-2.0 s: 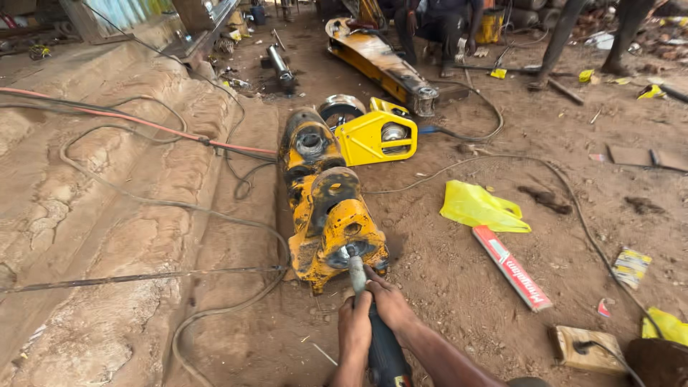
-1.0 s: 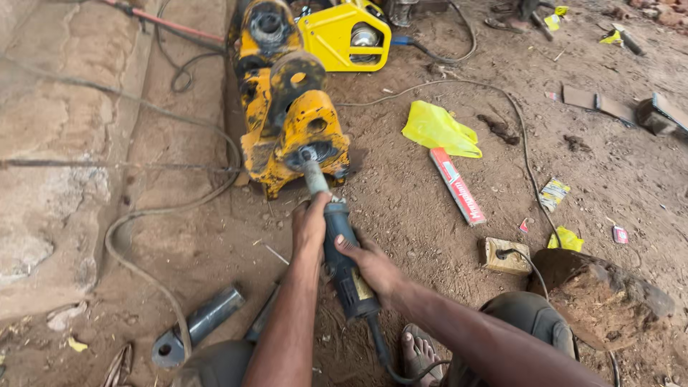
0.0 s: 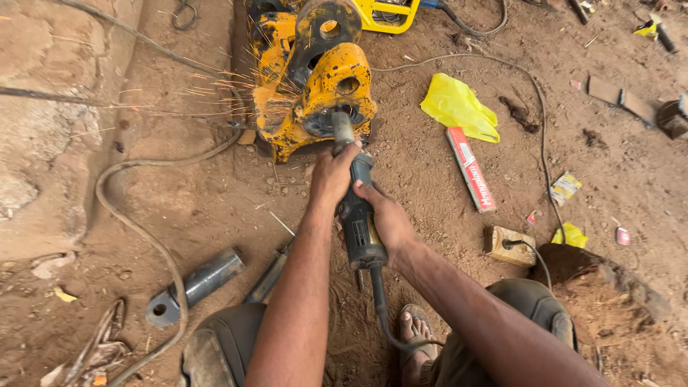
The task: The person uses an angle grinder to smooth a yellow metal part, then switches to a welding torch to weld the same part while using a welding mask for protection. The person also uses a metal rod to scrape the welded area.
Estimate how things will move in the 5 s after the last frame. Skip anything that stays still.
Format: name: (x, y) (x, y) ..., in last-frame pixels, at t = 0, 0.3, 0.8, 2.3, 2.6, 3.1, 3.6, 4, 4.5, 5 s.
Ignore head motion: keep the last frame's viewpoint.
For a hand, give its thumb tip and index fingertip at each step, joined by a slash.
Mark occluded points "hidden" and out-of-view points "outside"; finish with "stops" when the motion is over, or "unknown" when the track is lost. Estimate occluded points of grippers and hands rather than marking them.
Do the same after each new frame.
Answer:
dark corded straight grinder: (356, 196) (364, 195) (366, 208) (372, 219) stops
left hand: (358, 145)/(353, 155) (352, 144)/(338, 157) (352, 158)/(343, 170) (373, 172)/(356, 175) (375, 174)/(348, 177) (375, 170)/(352, 169) (373, 176)/(347, 175) (372, 179)/(347, 178) (373, 182)/(348, 181) (370, 175)/(356, 176)
right hand: (357, 186)/(352, 185) (362, 185)/(353, 190) (369, 207)/(361, 200) (379, 303)/(398, 225) (377, 303)/(400, 226) (381, 289)/(398, 219) (387, 296)/(399, 222) (385, 295)/(398, 226) (383, 297)/(399, 228) (390, 298)/(398, 222)

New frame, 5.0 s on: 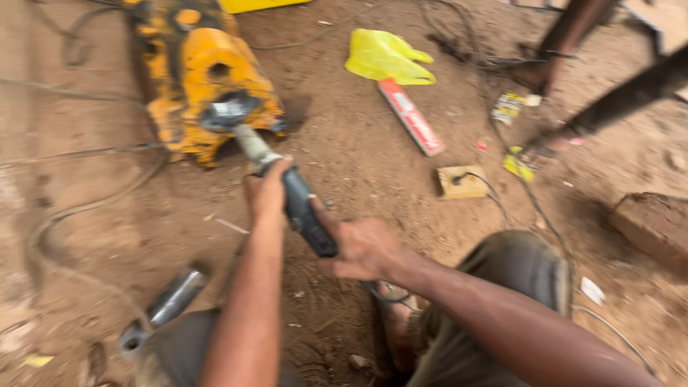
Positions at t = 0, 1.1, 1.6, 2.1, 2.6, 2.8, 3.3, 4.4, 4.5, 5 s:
dark corded straight grinder: (296, 199) (388, 227) stops
black-handled welding electrode holder: (203, 294) (203, 294) (203, 294) (203, 294) (244, 269) (246, 271) (169, 230) (350, 138) (318, 159) (275, 166)
left hand: (287, 158)/(281, 162) (147, 205)/(124, 186) (163, 212)/(138, 180) (130, 313)/(122, 276) (242, 306)/(234, 306) (243, 303)/(233, 304) (174, 253)/(174, 249) (313, 167)/(335, 178) (317, 176)/(331, 194) (298, 196)/(293, 206)
right hand: (327, 268)/(319, 195) (411, 237)/(414, 211) (418, 226)/(422, 207) (409, 169)/(409, 152) (331, 266)/(305, 229) (345, 290)/(321, 265) (237, 272)/(235, 210) (331, 165)/(334, 128) (318, 185)/(316, 148) (293, 189)/(275, 152)

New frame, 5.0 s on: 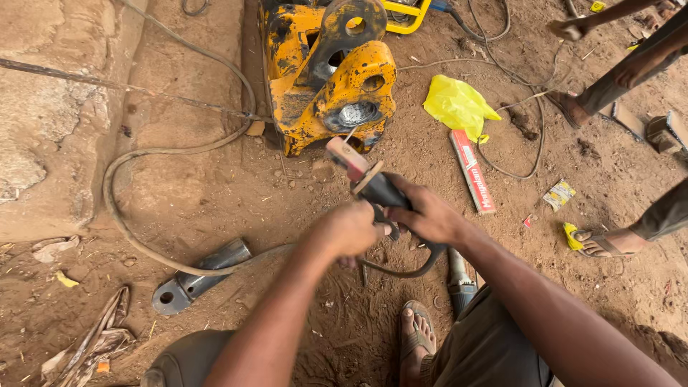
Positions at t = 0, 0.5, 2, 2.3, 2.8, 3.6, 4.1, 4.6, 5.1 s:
left hand: (386, 223)/(373, 229) (235, 72)/(329, 56) (322, 91)/(408, 87) (320, 90)/(410, 89) (329, 90)/(420, 92) (239, 73)/(347, 41) (260, 80)/(363, 50) (319, 88)/(411, 82) (264, 79)/(365, 51)
right hand: (391, 217)/(381, 173) (387, 193)/(382, 157) (385, 186)/(389, 160) (390, 187)/(390, 157) (386, 194)/(390, 173) (385, 210)/(386, 173) (388, 196)/(391, 163) (387, 197)/(395, 166) (382, 204)/(385, 169)

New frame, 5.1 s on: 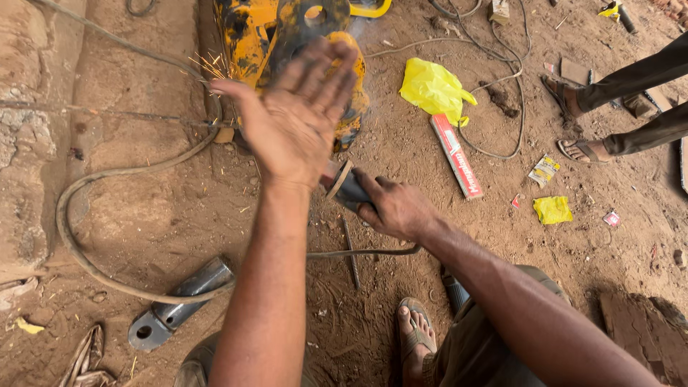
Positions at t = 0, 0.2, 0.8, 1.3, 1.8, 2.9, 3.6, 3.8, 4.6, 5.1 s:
black-handled welding electrode holder: (349, 187) (349, 184) (354, 182) (355, 180) (363, 186) (348, 191) (349, 187) (354, 189) (361, 171) (369, 176)
left hand: (210, 86)/(323, 46) (192, 88)/(305, 41) (191, 93)/(302, 42) (211, 91)/(327, 50) (282, 94)/(382, 79) (182, 96)/(294, 37) (170, 93)/(289, 37) (176, 94)/(293, 40) (210, 98)/(323, 54) (268, 100)/(372, 78)
right hand: (361, 206)/(361, 168) (362, 204)/(361, 169) (365, 204)/(366, 168) (365, 202)/(366, 166) (369, 203)/(372, 172) (361, 214)/(360, 176) (361, 211)/(360, 173) (364, 215)/(367, 180) (369, 192)/(372, 157) (366, 193)/(369, 157)

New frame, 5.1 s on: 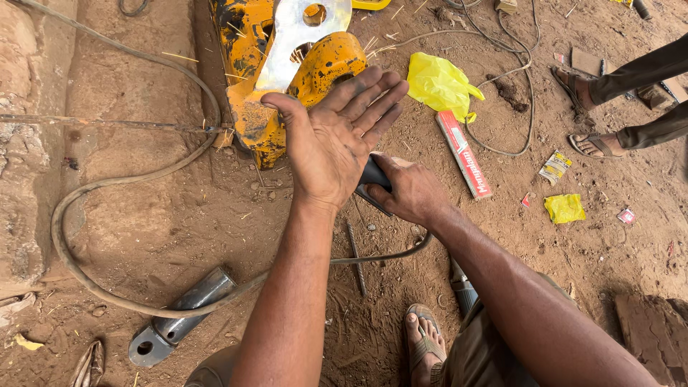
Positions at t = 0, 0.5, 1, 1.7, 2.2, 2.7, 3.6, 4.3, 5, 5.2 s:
black-handled welding electrode holder: (372, 174) (359, 174) (363, 168) (359, 171) (360, 169) (359, 172) (361, 174) (366, 176) (355, 180) (355, 181)
left hand: (263, 100)/(374, 73) (151, 100)/(280, 35) (169, 108)/(291, 44) (193, 107)/(302, 53) (184, 115)/(300, 56) (170, 114)/(285, 46) (170, 103)/(289, 36) (252, 96)/(368, 67) (136, 104)/(267, 36) (136, 108)/(266, 43)
right hand: (369, 192)/(371, 155) (371, 198)/(372, 159) (371, 191)/(372, 156) (368, 193)/(370, 159) (368, 192)/(371, 157) (367, 195)/(370, 161) (368, 197)/(375, 165) (372, 196)/(381, 163) (364, 204)/(370, 172) (362, 206)/(369, 172)

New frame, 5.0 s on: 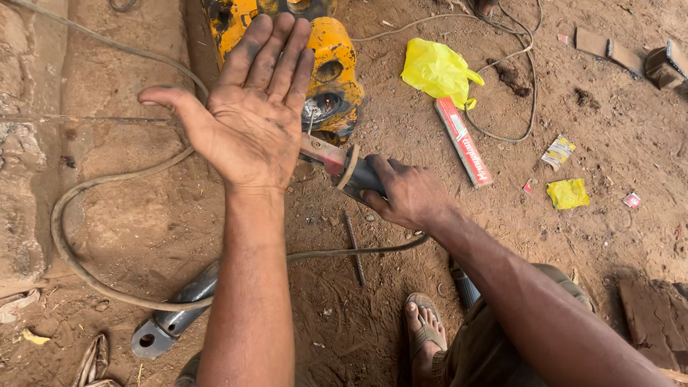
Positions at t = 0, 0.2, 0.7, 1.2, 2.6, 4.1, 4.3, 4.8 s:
black-handled welding electrode holder: (358, 172) (357, 173) (355, 172) (362, 178) (353, 175) (385, 165) (346, 201) (346, 184)
left hand: (133, 99)/(264, 27) (135, 103)/(263, 34) (160, 105)/(280, 36) (244, 100)/(362, 67) (158, 92)/(286, 29) (247, 90)/(370, 63) (217, 81)/(350, 53) (161, 99)/(286, 45)
right hand: (367, 197)/(373, 164) (365, 198)/(372, 164) (363, 195)/(372, 163) (366, 196)/(377, 167) (362, 200)/(372, 170) (382, 168)/(377, 158) (357, 216)/(361, 184) (357, 206)/(364, 181)

